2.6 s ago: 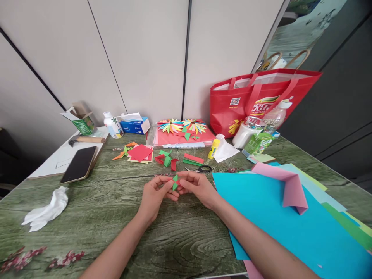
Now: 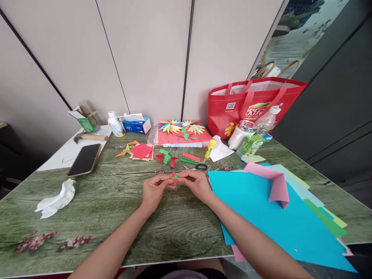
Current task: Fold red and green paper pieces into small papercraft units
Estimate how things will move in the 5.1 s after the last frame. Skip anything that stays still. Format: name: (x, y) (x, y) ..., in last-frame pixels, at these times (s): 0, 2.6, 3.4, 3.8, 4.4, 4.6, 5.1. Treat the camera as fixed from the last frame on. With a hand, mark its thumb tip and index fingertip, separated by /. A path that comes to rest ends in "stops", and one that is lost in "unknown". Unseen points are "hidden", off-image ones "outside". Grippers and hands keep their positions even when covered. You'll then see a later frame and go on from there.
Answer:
red and green paper pinwheel unit: (174, 179) (184, 135) stops
folded red paper piece: (173, 162) (178, 168) (167, 175) (168, 176) (168, 178) stops
left hand: (174, 180)/(172, 178) (173, 197)/(171, 185) (169, 174)/(168, 172) (172, 176)/(171, 176) (174, 182)/(175, 176) (176, 182)/(177, 177) (178, 183)/(177, 177)
right hand: (178, 180)/(177, 176) (177, 167)/(179, 165) (173, 179)/(169, 177) (175, 183)/(170, 181) (176, 181)/(173, 181) (175, 179)/(176, 179) (175, 179)/(177, 179)

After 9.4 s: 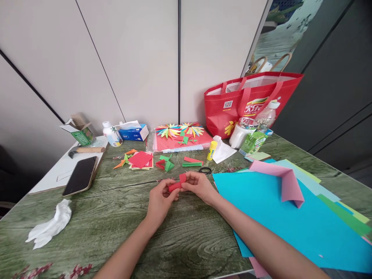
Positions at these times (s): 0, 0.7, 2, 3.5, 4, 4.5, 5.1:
folded red paper piece: (177, 184) (186, 181) (188, 188) (185, 188) (188, 186) (183, 190) (184, 188)
left hand: (179, 190)/(176, 184) (177, 191)/(180, 190) (185, 193)/(183, 195) (185, 192)/(180, 197) (187, 195)/(181, 197) (185, 193)/(180, 197) (185, 192)/(180, 195)
right hand: (181, 185)/(181, 181) (179, 186)/(183, 183) (180, 188)/(183, 183) (180, 188)/(182, 186) (179, 191)/(183, 185) (182, 186)/(182, 185) (180, 190)/(182, 190)

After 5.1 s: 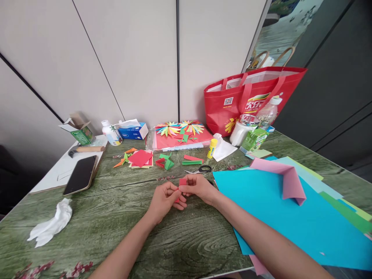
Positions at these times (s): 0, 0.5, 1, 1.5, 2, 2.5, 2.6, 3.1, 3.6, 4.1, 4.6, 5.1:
folded green paper piece: (169, 164) (169, 164) (169, 164) (167, 165) (162, 174) (167, 190) (169, 194) (173, 180) (170, 179) (171, 180) (173, 184) (173, 185)
left hand: (185, 190)/(180, 193) (175, 181)/(175, 189) (165, 179)/(166, 183) (167, 179)/(166, 186) (158, 173)/(165, 178) (171, 184)/(174, 178) (173, 189)/(178, 181) (174, 181)/(174, 179) (172, 180)/(171, 181) (174, 181)/(174, 178) (175, 183)/(175, 185) (176, 182)/(175, 187)
right hand: (179, 189)/(182, 188) (181, 180)/(181, 178) (183, 179)/(181, 175) (171, 171)/(170, 165) (174, 185)/(162, 181) (174, 189)/(172, 175) (174, 189)/(171, 178) (181, 181)/(178, 177) (182, 181)/(176, 179) (181, 180)/(179, 174) (179, 184)/(176, 183) (180, 178)/(175, 184)

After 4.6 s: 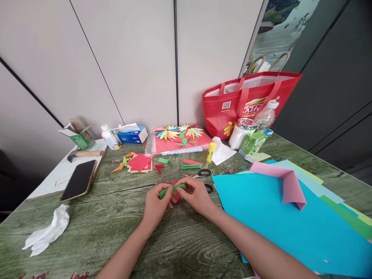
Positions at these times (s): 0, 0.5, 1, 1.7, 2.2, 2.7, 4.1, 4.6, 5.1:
folded green paper piece: (172, 189) (172, 190) (174, 193) (175, 197) (176, 198) (176, 197) (180, 190) (180, 191) (174, 189)
left hand: (175, 188)/(174, 190) (175, 187)/(174, 192) (176, 187)/(175, 194) (178, 189)/(175, 198) (179, 190)/(175, 199) (178, 190)/(176, 199) (176, 192)/(180, 190) (176, 190)/(176, 191) (176, 188)/(173, 190)
right hand: (178, 189)/(176, 188) (180, 184)/(174, 189) (177, 193)/(178, 192) (178, 195)/(178, 192) (178, 197)/(178, 194) (179, 197)/(179, 193) (182, 188)/(181, 187) (179, 190)/(178, 189) (176, 194)/(176, 192)

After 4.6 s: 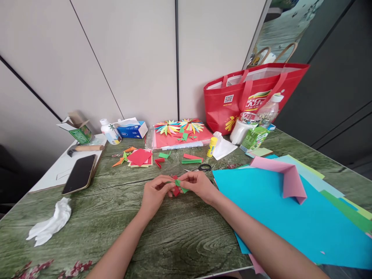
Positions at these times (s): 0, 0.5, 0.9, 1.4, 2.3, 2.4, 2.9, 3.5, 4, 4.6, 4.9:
folded red paper piece: (176, 190) (176, 190) (176, 190) (176, 190) (176, 190) (176, 190) (176, 190) (176, 190) (175, 187) (179, 174) (175, 176)
folded green paper piece: (179, 185) (173, 183) (174, 183) (175, 183) (173, 182) (173, 181) (171, 183) (164, 178) (162, 178) (161, 181) (169, 185)
left hand: (175, 184)/(175, 185) (176, 182)/(172, 184) (175, 181)/(172, 183) (175, 181)/(174, 184) (177, 186)/(174, 179) (177, 185)/(176, 182) (176, 182)/(172, 188) (165, 175)/(163, 178) (163, 175)/(158, 173) (163, 176)/(158, 174) (172, 182)/(167, 178)
right hand: (178, 184)/(178, 183) (176, 188)/(175, 187) (177, 188)/(174, 182) (175, 188)/(176, 184) (176, 188)/(175, 183) (176, 188)/(176, 182) (174, 189)/(177, 190) (182, 177)/(179, 179) (182, 183)/(178, 179) (183, 178)/(183, 179) (185, 179)/(182, 179)

